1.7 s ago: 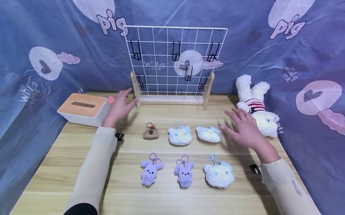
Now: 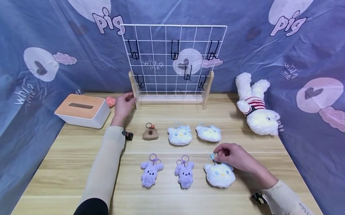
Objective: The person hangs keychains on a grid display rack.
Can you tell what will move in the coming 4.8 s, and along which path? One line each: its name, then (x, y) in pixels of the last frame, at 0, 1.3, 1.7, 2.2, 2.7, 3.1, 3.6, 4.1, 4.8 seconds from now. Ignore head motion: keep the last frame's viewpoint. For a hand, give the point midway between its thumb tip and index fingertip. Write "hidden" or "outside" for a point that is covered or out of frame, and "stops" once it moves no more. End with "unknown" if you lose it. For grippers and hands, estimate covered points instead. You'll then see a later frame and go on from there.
white plush cat-head keychain: (220, 175) (220, 174) (220, 174) (220, 175) (220, 173) (218, 171) (217, 169) (213, 163) (211, 155)
right hand: (218, 159) (220, 160) (221, 158) (223, 155) (223, 153) (224, 152) (223, 151) (222, 149) (223, 142)

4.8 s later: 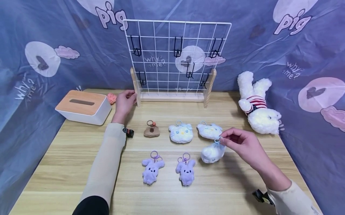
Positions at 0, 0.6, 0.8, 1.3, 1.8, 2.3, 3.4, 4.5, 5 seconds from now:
white plush cat-head keychain: (213, 153) (213, 136) (212, 129) (213, 117) (211, 113) (206, 109) (201, 105) (203, 103) (203, 101)
right hand: (225, 140) (226, 124) (226, 117) (225, 104) (221, 99) (215, 94) (209, 89) (212, 88) (212, 88)

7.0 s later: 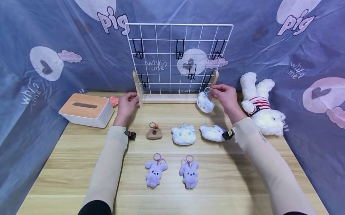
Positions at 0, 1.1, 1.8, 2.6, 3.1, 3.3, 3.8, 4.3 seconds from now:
right hand: (215, 87) (224, 95) (216, 108) (207, 126) (201, 138) (199, 140) (198, 145) (196, 150)

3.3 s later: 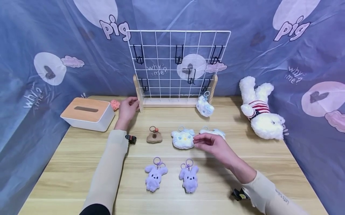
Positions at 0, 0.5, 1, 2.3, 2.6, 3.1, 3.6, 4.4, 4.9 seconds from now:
right hand: (198, 144) (198, 149) (195, 154) (194, 160) (194, 161) (193, 162) (193, 164) stops

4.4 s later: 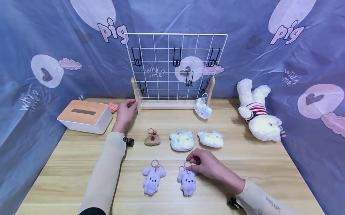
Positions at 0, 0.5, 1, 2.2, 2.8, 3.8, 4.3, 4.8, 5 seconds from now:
purple plush puppy keychain: (187, 182) (187, 182) (187, 182) (188, 181) (188, 181) (184, 178) (182, 176) (181, 170) (182, 168)
right hand: (192, 167) (191, 167) (191, 168) (192, 167) (192, 164) (189, 163) (189, 162) (189, 158) (189, 157)

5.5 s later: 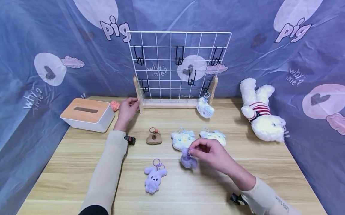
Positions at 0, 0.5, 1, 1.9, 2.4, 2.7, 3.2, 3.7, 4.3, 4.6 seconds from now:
purple plush puppy keychain: (188, 160) (189, 152) (193, 141) (199, 122) (200, 112) (198, 109) (193, 103) (192, 98) stops
right hand: (194, 153) (195, 145) (200, 132) (206, 112) (208, 103) (205, 99) (201, 92) (200, 87) (200, 85) (199, 84)

